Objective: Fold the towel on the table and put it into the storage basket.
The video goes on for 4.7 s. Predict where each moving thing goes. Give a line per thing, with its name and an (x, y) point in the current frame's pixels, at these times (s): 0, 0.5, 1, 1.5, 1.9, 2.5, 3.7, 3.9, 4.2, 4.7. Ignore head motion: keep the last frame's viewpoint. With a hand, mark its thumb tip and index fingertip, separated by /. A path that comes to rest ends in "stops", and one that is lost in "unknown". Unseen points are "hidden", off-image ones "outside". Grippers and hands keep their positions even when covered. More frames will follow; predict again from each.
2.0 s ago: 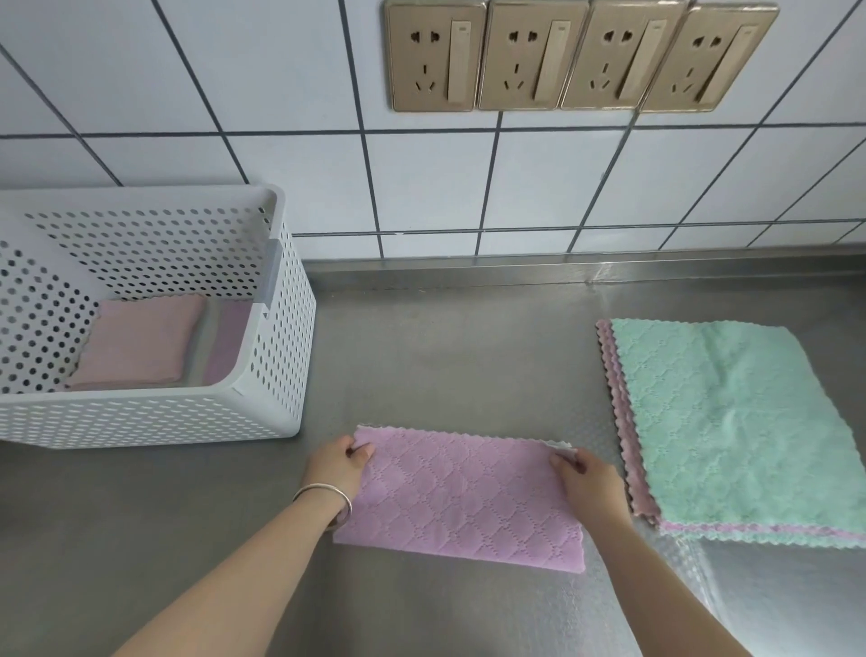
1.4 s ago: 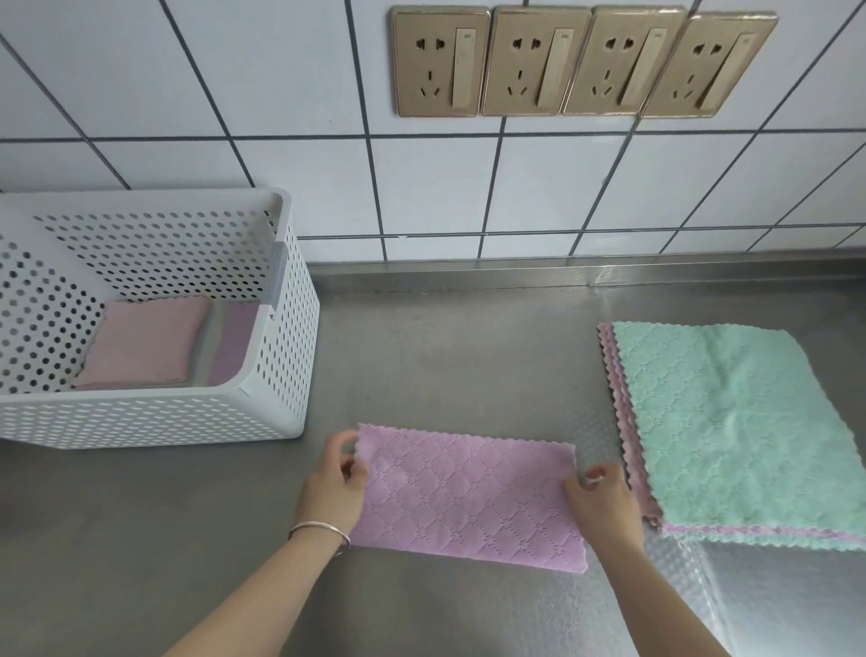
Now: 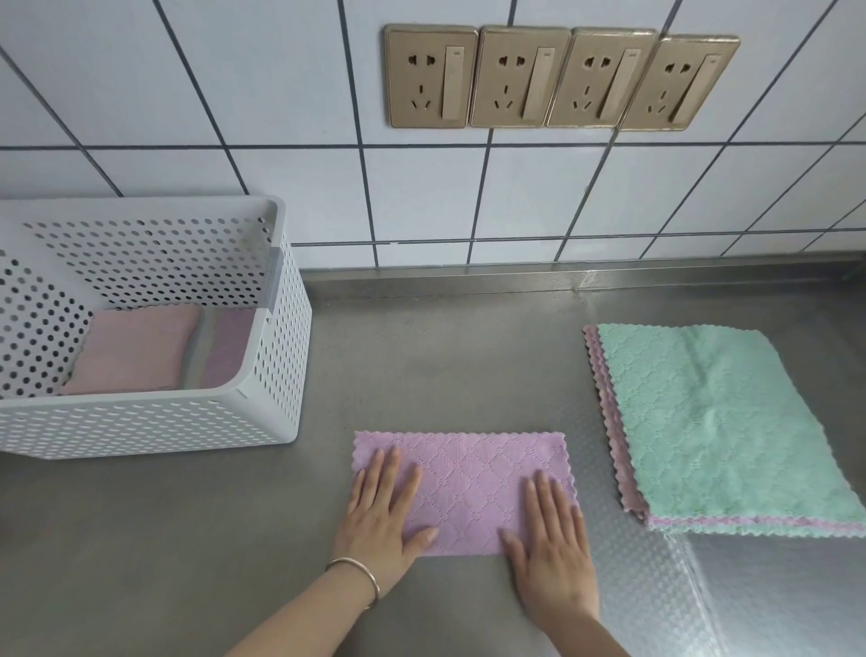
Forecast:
purple quilted towel: (463, 493) (469, 493) (465, 493) (410, 485) (405, 490) (405, 488) (411, 490) (411, 490) (411, 488) (416, 524)
left hand: (427, 516)/(408, 462) (481, 522)/(469, 446) (512, 454)/(486, 438) (380, 453)/(384, 455) (369, 469)/(365, 447) (358, 487)/(352, 459) (414, 502)/(404, 453) (415, 501)/(406, 449) (412, 506)/(406, 456) (375, 515)/(375, 525)
right hand: (507, 519)/(529, 480) (563, 495)/(584, 473) (541, 491)/(541, 495) (447, 557)/(426, 482) (452, 540)/(428, 476) (450, 533)/(419, 482) (422, 479)/(434, 449) (422, 483)/(431, 441) (422, 491)/(427, 449) (450, 499)/(456, 513)

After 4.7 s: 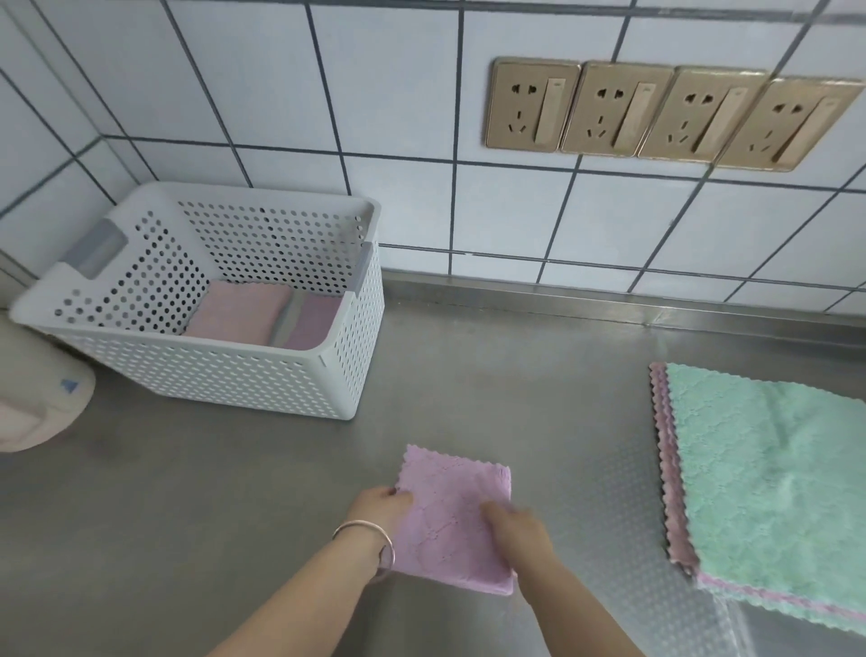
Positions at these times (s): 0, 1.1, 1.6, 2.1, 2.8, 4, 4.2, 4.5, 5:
purple quilted towel: (451, 519) (245, 240) (288, 288) (320, 322) (311, 319) stops
left hand: (414, 501)/(413, 510) (202, 205)/(216, 232) unknown
right hand: (487, 503)/(490, 519) (311, 242)/(308, 255) unknown

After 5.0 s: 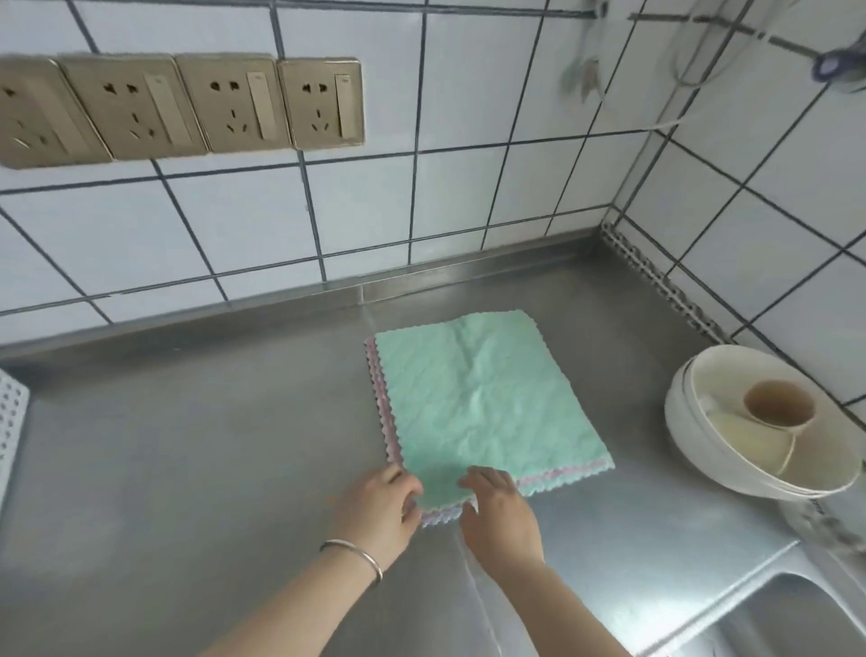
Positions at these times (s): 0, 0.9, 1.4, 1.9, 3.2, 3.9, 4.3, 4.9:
green and pink two-sided towel: (484, 402) (427, 372) (192, 453) (39, 397) (234, 508) (234, 508) (237, 499) (238, 559)
left hand: (423, 511)/(424, 496) (331, 376)/(344, 366) outside outside (171, 470)/(164, 444) outside/(144, 636) outside/(115, 617) outside/(58, 646)
right hand: (471, 498)/(458, 474) (530, 392)/(502, 370) (298, 307)/(289, 327) (218, 331)/(201, 347) (244, 440)/(266, 404) (296, 621)/(281, 590) (329, 572)/(303, 558) (323, 539)/(337, 552)

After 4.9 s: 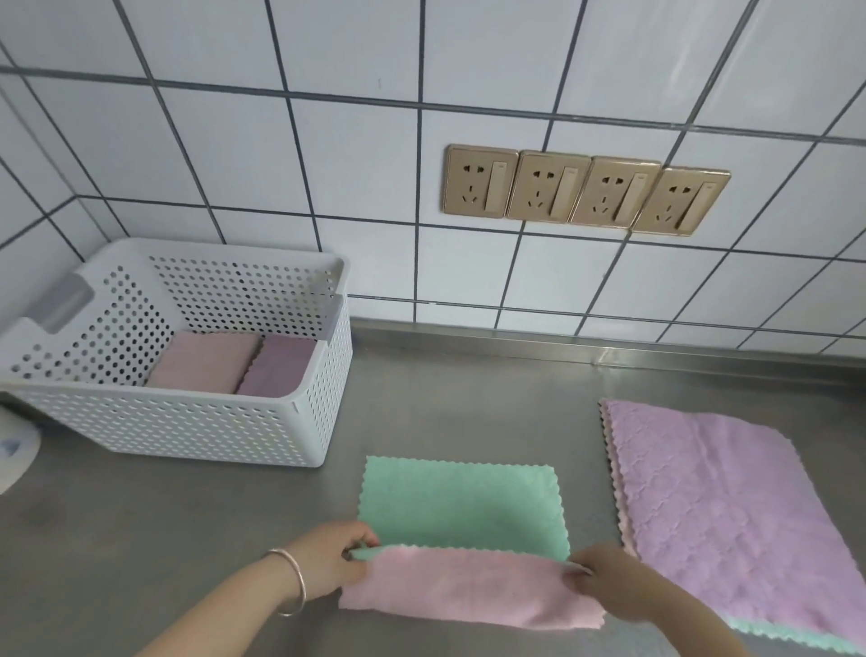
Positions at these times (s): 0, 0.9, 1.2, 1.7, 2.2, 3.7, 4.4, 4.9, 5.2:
green and pink two-sided towel: (465, 549) (462, 530) (462, 529) (458, 525) (460, 523) (430, 507) (410, 513) stops
left hand: (365, 566)/(379, 552) (374, 474)/(378, 475) (374, 474)/(374, 488) (363, 468)/(359, 479) (374, 472)/(364, 455) (414, 460)/(423, 474) (374, 485)/(374, 480) (372, 482)/(370, 486) (362, 491)/(362, 494)
right hand: (567, 572)/(587, 591) (545, 480)/(541, 480) (545, 483)/(548, 490) (552, 488)/(554, 482) (559, 492)/(576, 498) (445, 564)/(445, 492) (459, 559)/(443, 505) (451, 575)/(437, 505) (454, 596)/(430, 510)

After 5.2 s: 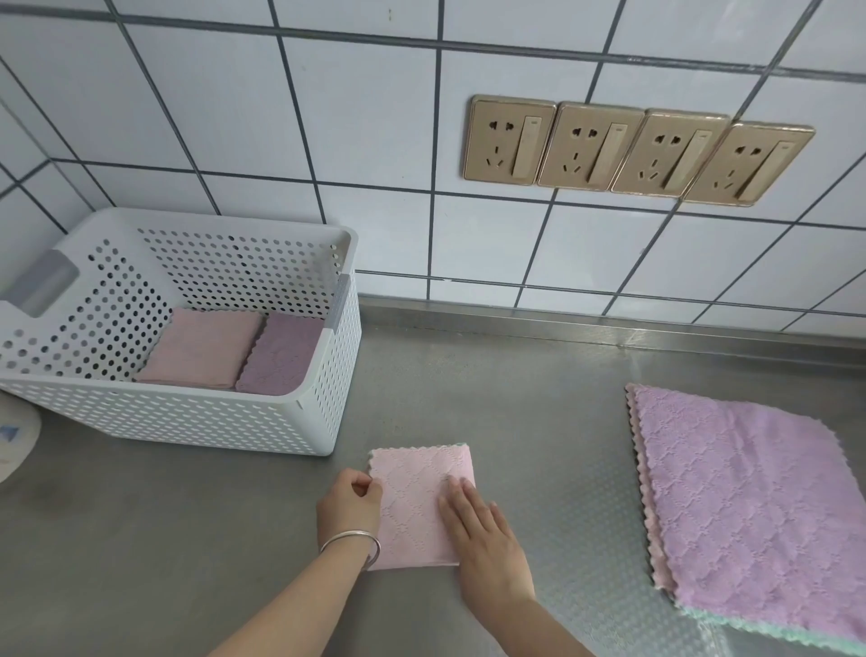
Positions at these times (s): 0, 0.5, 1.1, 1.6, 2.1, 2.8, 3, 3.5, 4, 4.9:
green and pink two-sided towel: (419, 505) (419, 506) (418, 508) (426, 506) (425, 508) (430, 558) (429, 554) (248, 453) (142, 288) (209, 344)
left hand: (373, 482)/(373, 486) (372, 485)/(370, 484) (375, 494)/(382, 485) (408, 512)/(408, 465) (419, 517)/(408, 467) (407, 563)/(400, 570) (407, 535)/(402, 553) (127, 440)/(193, 445) (64, 243)/(81, 254) (167, 308)/(170, 304)
right hand: (470, 589)/(445, 502) (474, 590)/(446, 503) (476, 556)/(443, 502) (451, 516)/(449, 466) (433, 515)/(443, 476) (461, 544)/(472, 563) (463, 557)/(459, 534) (317, 427)/(308, 418) (194, 281)/(194, 292) (239, 335)/(252, 340)

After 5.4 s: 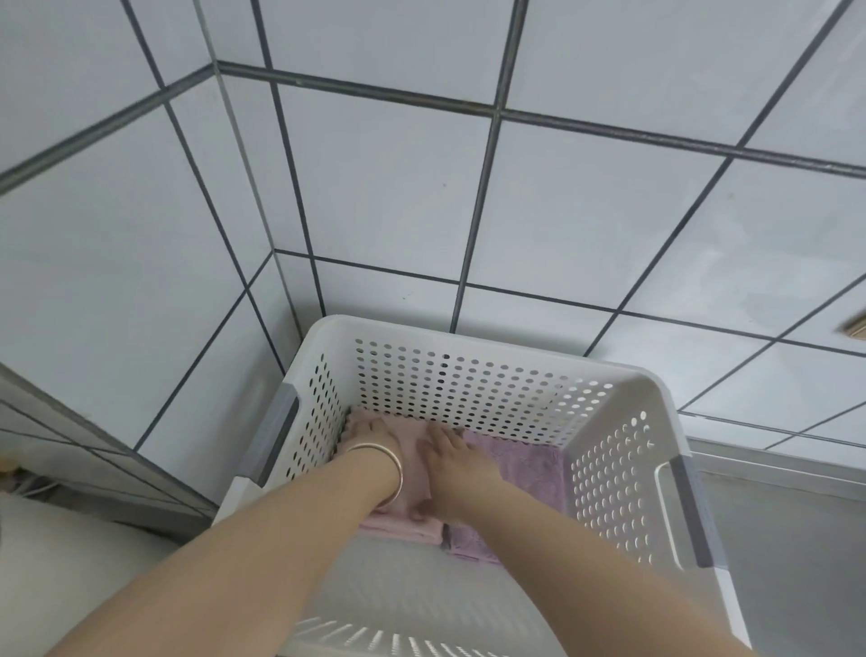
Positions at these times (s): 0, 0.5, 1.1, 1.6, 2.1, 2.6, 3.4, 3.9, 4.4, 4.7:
left hand: (385, 473)/(370, 431) (403, 474)/(396, 433) outside outside outside outside outside outside outside outside
right hand: (412, 504)/(421, 433) (423, 480)/(424, 439) outside outside outside outside outside outside outside outside

